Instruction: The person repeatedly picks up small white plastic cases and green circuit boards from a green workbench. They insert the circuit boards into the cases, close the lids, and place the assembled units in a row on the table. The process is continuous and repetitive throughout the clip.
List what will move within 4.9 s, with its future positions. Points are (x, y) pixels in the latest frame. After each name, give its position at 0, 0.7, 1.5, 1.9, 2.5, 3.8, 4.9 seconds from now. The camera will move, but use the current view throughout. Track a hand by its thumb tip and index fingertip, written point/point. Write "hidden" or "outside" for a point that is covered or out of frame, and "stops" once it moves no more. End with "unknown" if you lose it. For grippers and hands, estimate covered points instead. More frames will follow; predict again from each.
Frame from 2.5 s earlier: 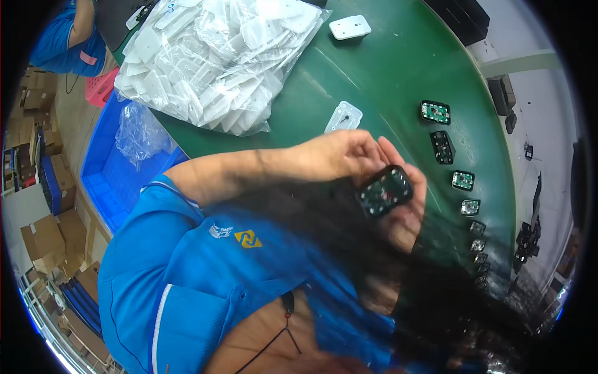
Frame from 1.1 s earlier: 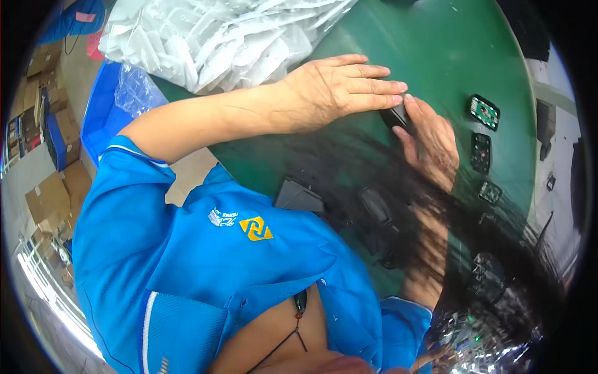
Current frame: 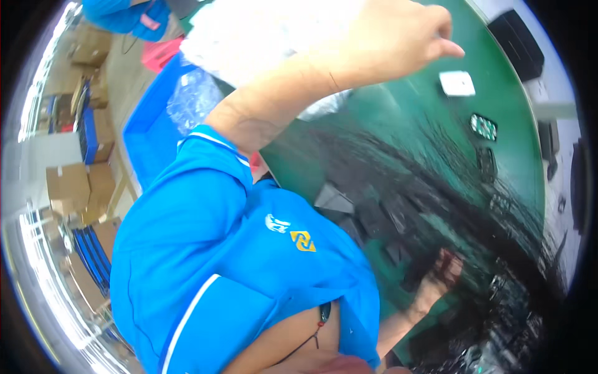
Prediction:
white plastic lid: hidden hidden (381, 176) (405, 199) (433, 204) (434, 196) (424, 215)
left hand: (449, 47)/(437, 23) (299, 62)/(300, 57) (376, 192)/(392, 176) (409, 203)/(419, 193) (415, 206)/(442, 195) (422, 201)/(427, 191) (408, 215)/(415, 211)
right hand: (442, 253)/(444, 254) (455, 259)/(456, 262) (413, 209)/(416, 210) (413, 213)/(422, 208) (425, 218)/(433, 211) (425, 210)/(434, 213) (422, 222)/(447, 213)

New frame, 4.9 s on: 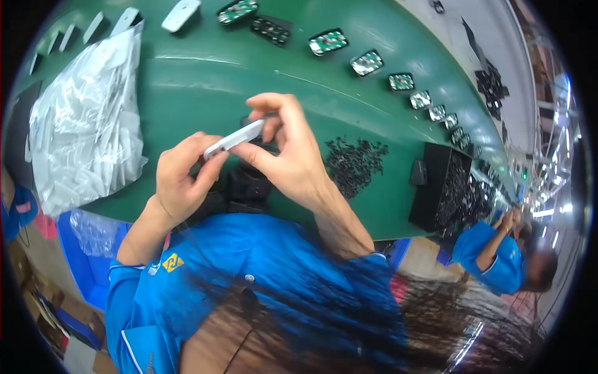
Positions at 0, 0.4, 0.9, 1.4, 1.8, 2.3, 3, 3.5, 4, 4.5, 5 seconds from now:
white plastic lid: (235, 139) (236, 131) (205, 94) (204, 89) (209, 100) (216, 104) (212, 78) (211, 60) (216, 20) (184, 23) (184, 23)
black case with green circuit board: (237, 11) (237, 11) (239, 10) (254, 54) (282, 71) (313, 95) (258, 64) (219, 48) (205, 41) (189, 34) (189, 34)
black case with green circuit board: (271, 30) (271, 30) (271, 30) (258, 32) (261, 34) (261, 34) (261, 34) (250, 28) (289, 41) (283, 107) (216, 125)
left hand: (223, 155)/(224, 146) (205, 136)/(208, 121) (199, 76)/(200, 72) (218, 108)/(199, 81) (199, 110)/(206, 82) (208, 109)/(215, 84) (192, 119)/(207, 91) (207, 67)/(198, 56) (212, 26)/(207, 35) (241, 82)/(251, 88) (199, 130)/(203, 120)
right hand: (240, 146)/(255, 114) (237, 137)/(247, 132) (242, 7)/outside (268, 56)/(257, 43) (317, 117)/(303, 92) (322, 116)/(318, 89) (239, 110)/(222, 94) (246, 29)/(254, 0) (289, 53)/(292, 29) (297, 125)/(285, 102) (354, 157)/(361, 147)

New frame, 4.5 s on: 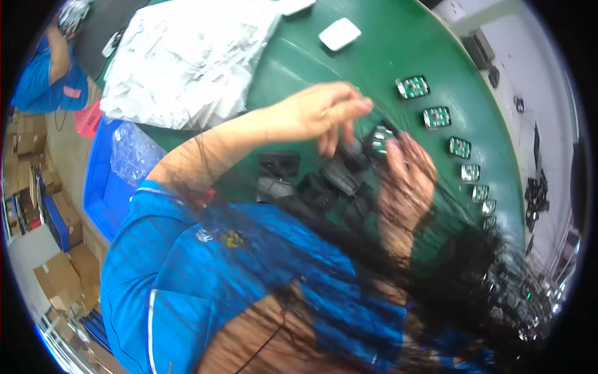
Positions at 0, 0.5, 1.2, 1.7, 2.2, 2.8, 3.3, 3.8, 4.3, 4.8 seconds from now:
black case with green circuit board: (284, 8) (284, 8) (284, 8) (284, 8) (284, 8) (284, 8) outside (397, 207) (402, 185) (402, 185)
white plastic lid: (295, 5) (295, 5) (295, 5) (295, 5) (295, 5) (295, 5) outside (394, 199) (372, 150) (266, 170)
black case with green circuit board: (381, 140) (317, 126) (304, 112) (297, 119) (308, 130) stops
left hand: (364, 105)/(363, 112) (305, 123)/(306, 116) (319, 160)/(332, 154) (294, 128)/(280, 114) (203, 45)/(197, 42) (211, 40)/(198, 28) outside (370, 204)/(405, 180) (355, 169)/(375, 129) (265, 179)/(264, 157)
right hand: (387, 160)/(391, 139) (406, 205)/(414, 200) (421, 204)/(424, 203) (408, 188)/(412, 184) (412, 181)/(414, 180) (404, 168)/(408, 168) (418, 185)/(421, 185) (435, 224)/(437, 224) (435, 231)/(435, 230) (432, 204)/(430, 202)

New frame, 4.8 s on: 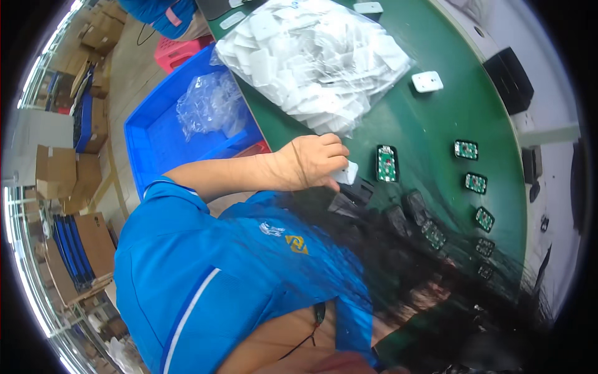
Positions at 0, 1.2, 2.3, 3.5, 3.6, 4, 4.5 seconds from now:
white plastic lid: hidden (378, 166) (426, 193) (428, 203) (424, 205) (423, 197) (426, 190)
left hand: (334, 180)/(343, 162) (373, 150)/(376, 142) (418, 190)/(421, 184) (415, 208)/(419, 202) (416, 210)/(424, 203) (416, 195)/(417, 193) (416, 181)/(420, 185)
right hand: (447, 263)/(445, 262) (412, 206)/(415, 206) (429, 208)/(434, 210) (419, 209)/(427, 214) (416, 210)/(424, 213) (424, 207)/(440, 201) (421, 193)/(431, 195)

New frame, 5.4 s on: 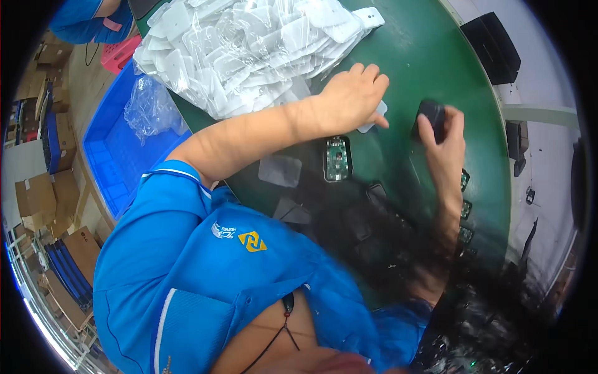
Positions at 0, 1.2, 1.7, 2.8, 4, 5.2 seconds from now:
white plastic lid: (373, 115) hidden hidden (386, 59) (405, 62) (405, 62)
black case with green circuit board: (430, 121) (362, 116) (363, 122) (400, 80) (403, 74) (403, 74)
left hand: (377, 120)/(379, 85) (342, 108)/(370, 103) (347, 108)/(374, 106) (389, 52)/(375, 58) (249, 77)/(247, 66) (380, 215)/(393, 211)
right hand: (421, 117)/(438, 108) (377, 135)/(380, 110) (382, 132)/(384, 110) (422, 272)/(427, 271) (433, 270)/(436, 270) (394, 221)/(399, 219)

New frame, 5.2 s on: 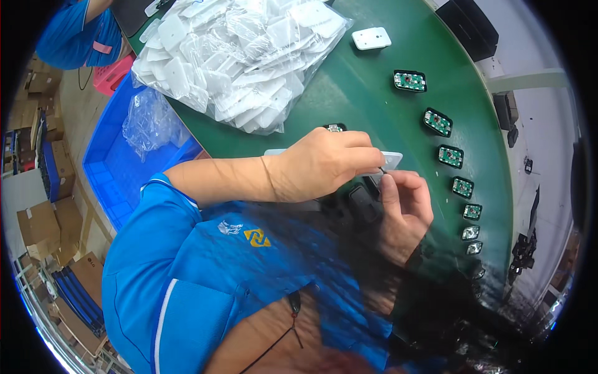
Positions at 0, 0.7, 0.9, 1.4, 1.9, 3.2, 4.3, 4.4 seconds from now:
white plastic lid: (385, 161) (389, 162) (389, 163) (389, 161) (385, 163) (367, 108) (376, 125) (375, 123)
black case with green circuit board: (409, 81) (409, 81) (409, 81) (409, 81) (409, 81) (401, 78) (402, 160) (399, 147)
left hand: (366, 172)/(378, 164) (372, 170)/(374, 167) (373, 170)/(374, 167) (375, 172)/(375, 168) (375, 168)/(374, 167) (365, 91)/(373, 89) (359, 122)/(380, 117) (356, 117)/(381, 112)
right hand: (382, 179)/(387, 176) (377, 174)/(386, 171) (383, 176)/(392, 175) (378, 173)/(391, 174) (383, 168)/(396, 169) (402, 89)/(413, 74) (407, 172)/(415, 148) (405, 164)/(413, 140)

